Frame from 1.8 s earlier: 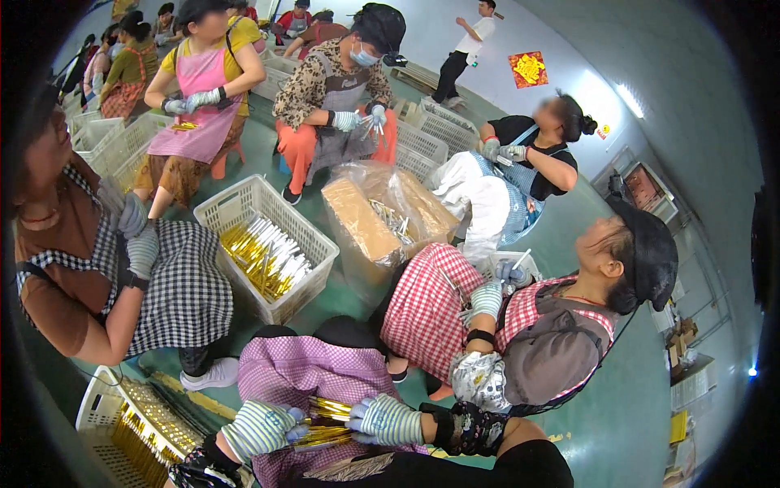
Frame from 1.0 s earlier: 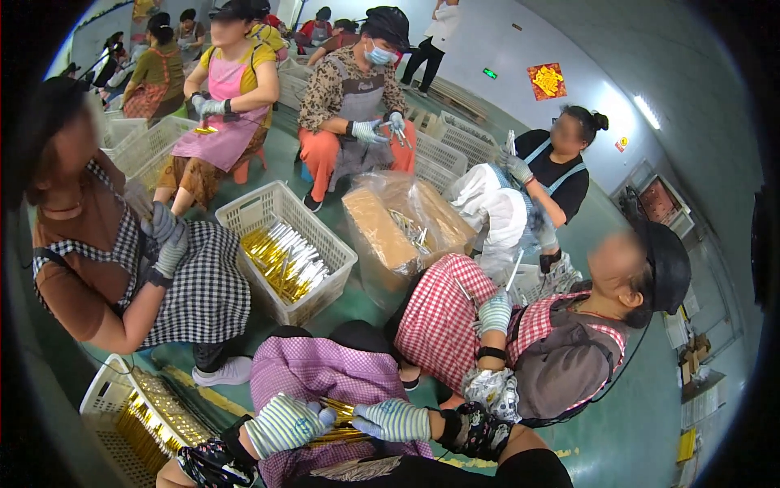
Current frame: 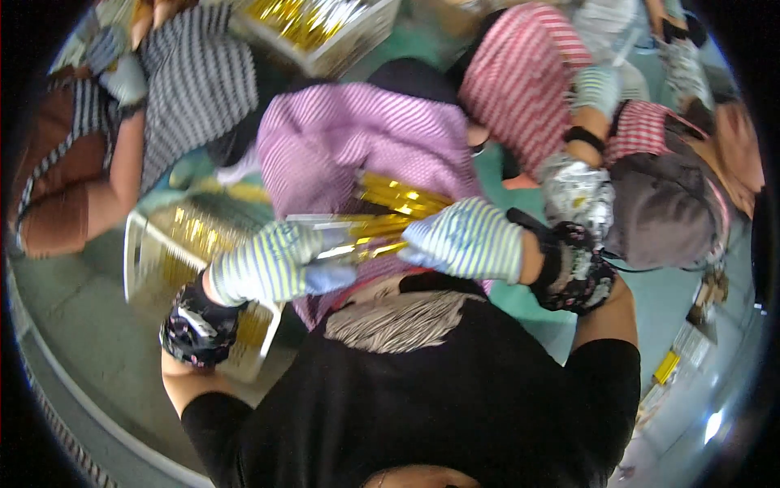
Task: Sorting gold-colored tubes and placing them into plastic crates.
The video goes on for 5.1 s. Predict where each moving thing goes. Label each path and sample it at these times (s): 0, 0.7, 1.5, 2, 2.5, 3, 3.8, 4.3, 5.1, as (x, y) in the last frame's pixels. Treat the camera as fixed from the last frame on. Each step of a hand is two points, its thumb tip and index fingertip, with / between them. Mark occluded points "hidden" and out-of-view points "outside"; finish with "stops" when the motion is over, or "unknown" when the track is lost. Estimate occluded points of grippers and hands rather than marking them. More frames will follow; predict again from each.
bunch of gold tubes with silver caps: (360, 232) (351, 235) (353, 232) (344, 237) (344, 237) (358, 240) (375, 224) stops
bunch of silver caps with gold rims: (319, 248) (306, 235) (338, 254) (240, 242) (290, 233) (334, 222) (359, 256) (346, 249) (366, 252)
left hand: (344, 282)/(360, 245) (307, 249)/(305, 224) (323, 248)/(334, 229) (265, 260)/(255, 230) (306, 255)/(293, 224) (330, 237)/(327, 210) (330, 251)/(345, 230) (313, 235)/(333, 216) (346, 241)/(365, 221)
right hand: (406, 257)/(426, 243) (401, 226)/(390, 205) (385, 249)/(387, 233) (431, 199)/(444, 190) (387, 238)/(389, 217) (387, 244)/(390, 216) (418, 237)/(426, 220) (433, 240)/(428, 223) (409, 245)/(414, 233)

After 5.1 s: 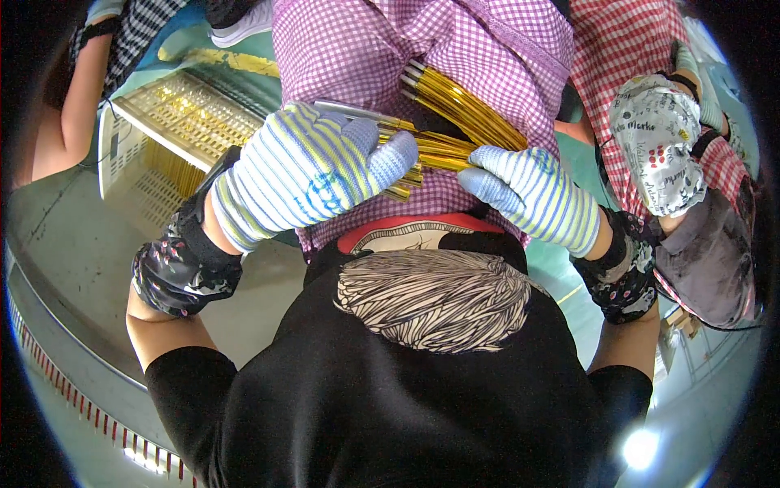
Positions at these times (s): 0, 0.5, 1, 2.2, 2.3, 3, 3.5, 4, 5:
bunch of gold tubes with silver caps: (420, 144) (410, 140) (389, 139) (431, 141) (429, 142) (420, 182) stops
bunch of silver caps with gold rims: (397, 181) (296, 109) (345, 106) (367, 142) (366, 152) (307, 127) (401, 78) (453, 25) hidden
left hand: (372, 155)/(408, 136) (299, 142)/(307, 84) (332, 128)/(338, 79) (381, 190)/(392, 157) (369, 190)/(386, 159) (324, 167)/(338, 122) (447, 128)/(446, 34) (466, 66)/outside (377, 146)/(398, 120)
right hand: (459, 185)/(467, 166) (515, 135)/(511, 111) (438, 144)/(456, 134) (472, 170)/(492, 153) (470, 175)/(486, 158) (476, 167)/(472, 126) (361, 161)/(342, 55) (405, 56)/(380, 51) (481, 43)/(463, 48)

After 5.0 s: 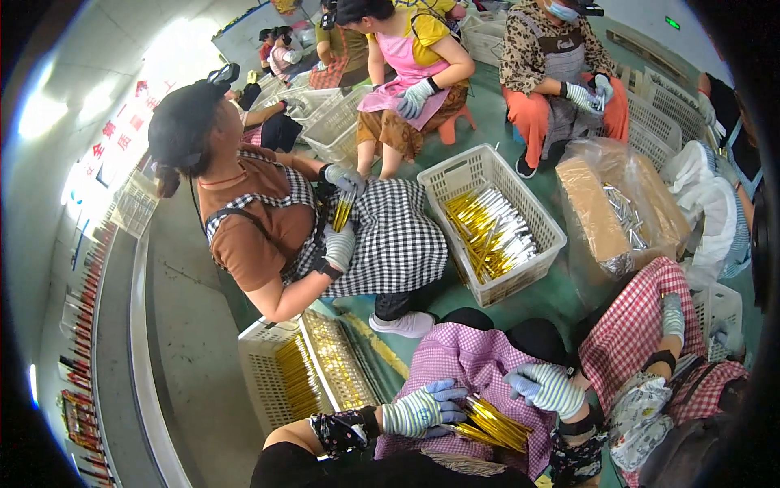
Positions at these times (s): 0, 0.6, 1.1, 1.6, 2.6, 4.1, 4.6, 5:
right hand: (511, 380)/(504, 382) (517, 369)/(508, 370) (520, 362)/(512, 364) (523, 360)/(513, 362) (524, 359)/(515, 362) (525, 359)/(515, 361) (526, 355)/(516, 356) (527, 367)/(518, 371)

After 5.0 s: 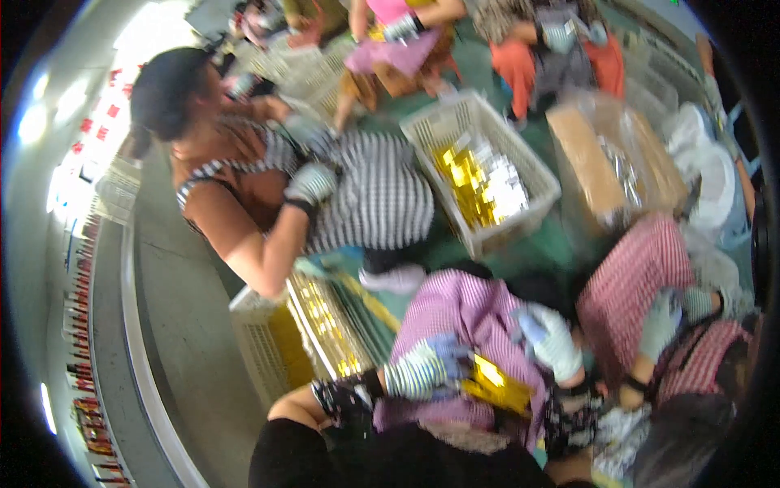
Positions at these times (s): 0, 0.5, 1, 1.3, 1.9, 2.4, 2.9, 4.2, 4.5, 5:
bunch of gold tubes with silver caps: (475, 390) (454, 373) (467, 388) (456, 379) (456, 379) (461, 386) (466, 392) (461, 391) (459, 405) (469, 399)
bunch of silver caps with gold rims: hidden hidden hidden hidden hidden hidden (440, 397) (426, 399) (428, 381) (425, 408)
left hand: (454, 389)/(469, 374) (408, 351)/(415, 342) (447, 395)/(460, 378) (431, 407)/(442, 395) (416, 388)/(423, 379) (436, 384)/(442, 372) (428, 387)/(445, 379) (423, 386)/(437, 374) (431, 404)/(426, 402) (424, 390)/(447, 379)
right hand: (520, 315)/(511, 318) (478, 392)/(487, 384) (470, 401)/(481, 394) (474, 413)/(493, 409) (504, 405)/(518, 400) (481, 402)/(484, 382) (477, 408)/(488, 403) (476, 410)/(487, 397) (482, 416)/(500, 411) (501, 426)/(499, 410)

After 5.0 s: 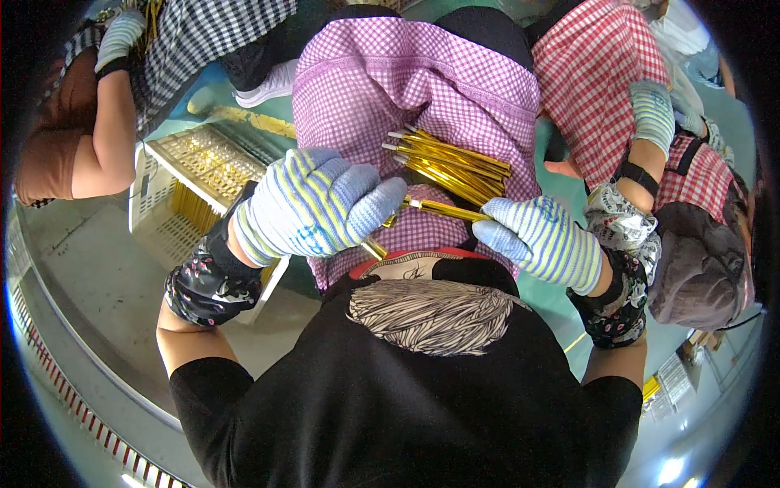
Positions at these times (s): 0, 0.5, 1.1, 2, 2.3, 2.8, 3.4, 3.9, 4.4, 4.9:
bundle of gold tubes with white tips: (451, 166) (442, 165) (429, 164) (536, 122) (508, 133) (487, 139) (452, 206) (515, 130) (214, 126) (241, 243)
bunch of silver caps with gold rims: (372, 239) (337, 163) (346, 176) (350, 94) outside hidden hidden hidden hidden hidden
left hand: (361, 212)/(389, 184) (347, 174)/(346, 156) (359, 183)/(356, 163) (383, 111)/(392, 90) outside outside/(549, 13) (474, 119)/(480, 76) (464, 192)/(404, 39) (246, 183)/(229, 150) (236, 255)/(230, 246)
right hand: (486, 239)/(476, 214) (473, 198)/(478, 164) (436, 156)/(408, 127) (531, 114)/(505, 71) (503, 123)/(478, 83) (488, 137)/(428, 99) (435, 206)/(404, 181) (454, 158)/(462, 82) (345, 154)/(319, 78) (357, 127)/(336, 97)

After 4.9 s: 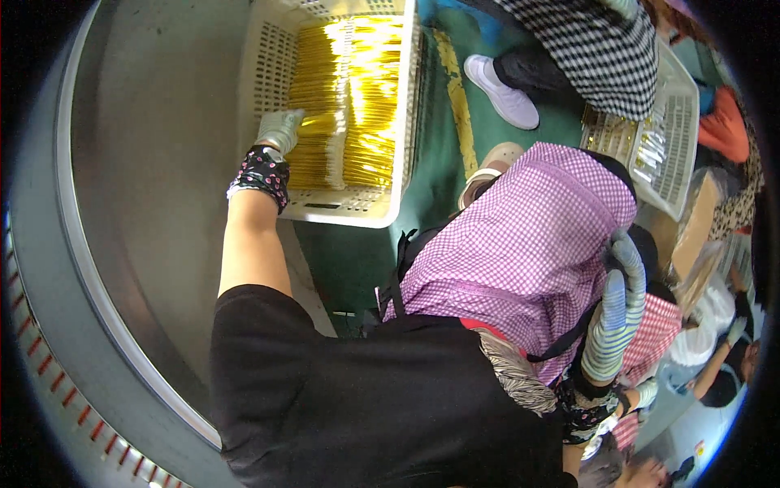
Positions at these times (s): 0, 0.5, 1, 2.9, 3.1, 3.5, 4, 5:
left hand: (296, 128)/(301, 115) (295, 126)/(301, 119) (293, 128)/(308, 107) (365, 133)/(366, 107) (312, 106)/(316, 86) (354, 95)/(352, 74) (543, 107)/(573, 94) (598, 132)/(609, 105)
right hand: (615, 276)/(620, 244) (600, 275)/(597, 250) (593, 280)/(588, 261) (602, 308)/(601, 288) (602, 297)/(599, 280) (608, 298)/(609, 278) (612, 305)/(617, 298) (612, 292)/(610, 282)

